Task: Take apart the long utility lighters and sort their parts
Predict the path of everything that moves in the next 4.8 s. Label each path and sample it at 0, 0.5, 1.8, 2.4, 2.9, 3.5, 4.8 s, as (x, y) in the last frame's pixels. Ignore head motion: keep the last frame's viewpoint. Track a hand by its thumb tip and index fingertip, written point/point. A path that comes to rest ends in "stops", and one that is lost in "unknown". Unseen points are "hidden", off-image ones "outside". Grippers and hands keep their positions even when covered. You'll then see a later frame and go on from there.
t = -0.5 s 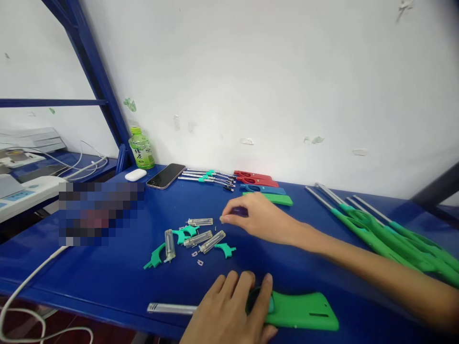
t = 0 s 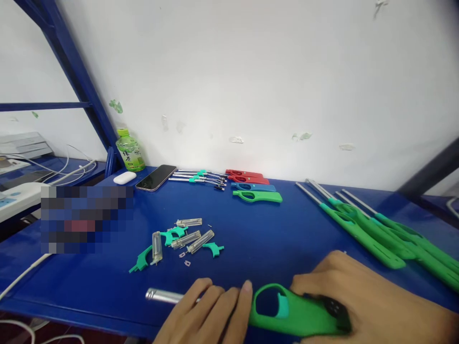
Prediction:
green utility lighter body: (290, 312) (279, 303) (279, 305) (285, 305) (286, 307) (290, 305) (275, 299)
dark-handled screwdriver: (336, 311) (345, 262) (306, 321) (362, 312) (354, 333) (363, 340) (301, 274)
metal lighter tube with teal collar: (166, 307) (163, 303) (171, 290) (186, 290) (193, 279) (203, 281) (202, 280)
teal lighter trigger: (283, 306) (269, 302) (268, 305) (266, 301) (261, 296) (215, 263) (221, 267)
clear fuel tank: hidden hidden hidden (299, 296) (295, 300) (300, 295) (263, 255)
right hand: outside/(306, 326) (285, 323)/(275, 282) (269, 308)/(264, 287) (310, 297)/(294, 271) (311, 306)/(293, 291) (321, 304)/(302, 287) (267, 259)/(259, 252)

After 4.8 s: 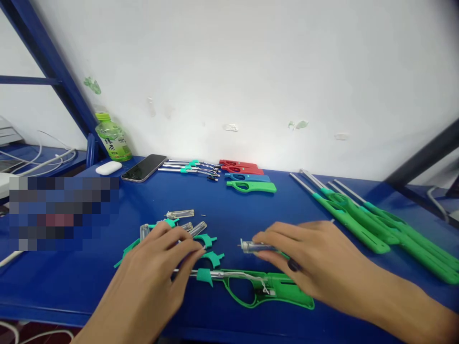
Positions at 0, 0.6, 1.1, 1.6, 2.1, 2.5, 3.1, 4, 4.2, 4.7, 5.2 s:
green utility lighter body: (267, 289) (267, 289) (267, 289) (260, 285) (268, 295) (272, 297) (274, 296) (251, 203) stops
green lighter casing half: (303, 252) (303, 252) (303, 252) (303, 252) (303, 252) (303, 252) (303, 252) (303, 252) (303, 252) (296, 252) (285, 247)
dark-handled screwdriver: (294, 264) (247, 234) (243, 240) (310, 247) (316, 324) (318, 318) (318, 322) (285, 203) (281, 204) (322, 261) (308, 251)
metal lighter tube with teal collar: (194, 273) (194, 273) (194, 273) (192, 274) (193, 284) (200, 288) (192, 283) (182, 178) (182, 177) stops
clear fuel tank: (256, 247) (230, 229) (226, 233) (217, 245) stops
left hand: (197, 247)/(204, 253) (186, 246)/(191, 251) (190, 247)/(199, 244) (207, 278)/(214, 278) (210, 301)/(220, 286) (196, 286)/(228, 281) (240, 277)/(240, 299) (197, 182)/(196, 176) (196, 182)/(195, 175) (195, 179)/(194, 173) (194, 178)/(193, 173)
right hand: (260, 251)/(252, 243) (230, 232)/(230, 227) (222, 242)/(224, 232) (247, 292)/(246, 265) (279, 307)/(264, 280) (281, 308)/(268, 279) (283, 313)/(267, 281) (256, 208)/(256, 199) (261, 204)/(260, 198) (301, 250)/(298, 246) (290, 248)/(286, 240)

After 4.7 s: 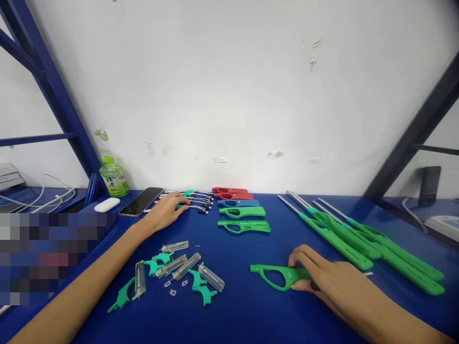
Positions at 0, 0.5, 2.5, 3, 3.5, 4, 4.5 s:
green lighter casing half: (290, 277) (279, 273) (243, 225) stops
dark-handled screwdriver: (316, 285) (301, 275) hidden hidden hidden hidden hidden
right hand: (294, 275)/(292, 270) (284, 274)/(279, 266) (249, 231)/(247, 220) stops

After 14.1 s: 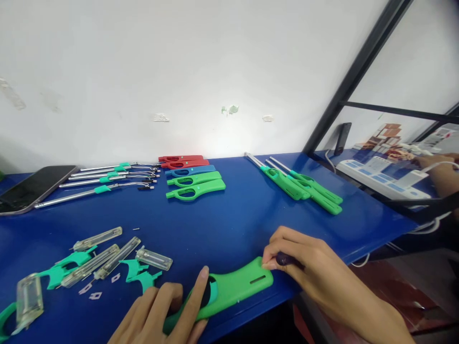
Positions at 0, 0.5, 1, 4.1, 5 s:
dark-handled screwdriver: (284, 258) (282, 246) (210, 216) (289, 291) (253, 310)
tiny screw: (264, 267) (267, 262) (195, 240) hidden hidden
right hand: (274, 257)/(267, 271) (268, 248)/(270, 261) (188, 235)/(194, 237) (255, 284)/(238, 262) (212, 337)/(212, 284)

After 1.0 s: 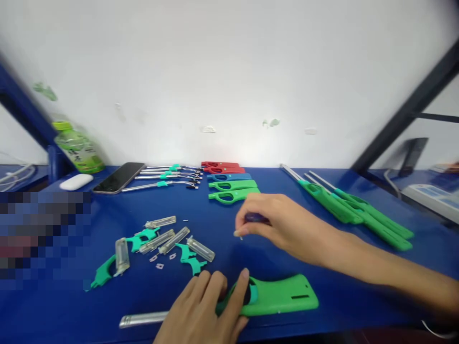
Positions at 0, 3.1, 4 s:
dark-handled screwdriver: (255, 219) (336, 316) (298, 318)
left hand: (236, 311)/(245, 274) (211, 301)/(215, 299) (214, 304)/(229, 288)
right hand: (235, 232)/(239, 235) (294, 297)/(276, 271) (258, 327)/(252, 283)

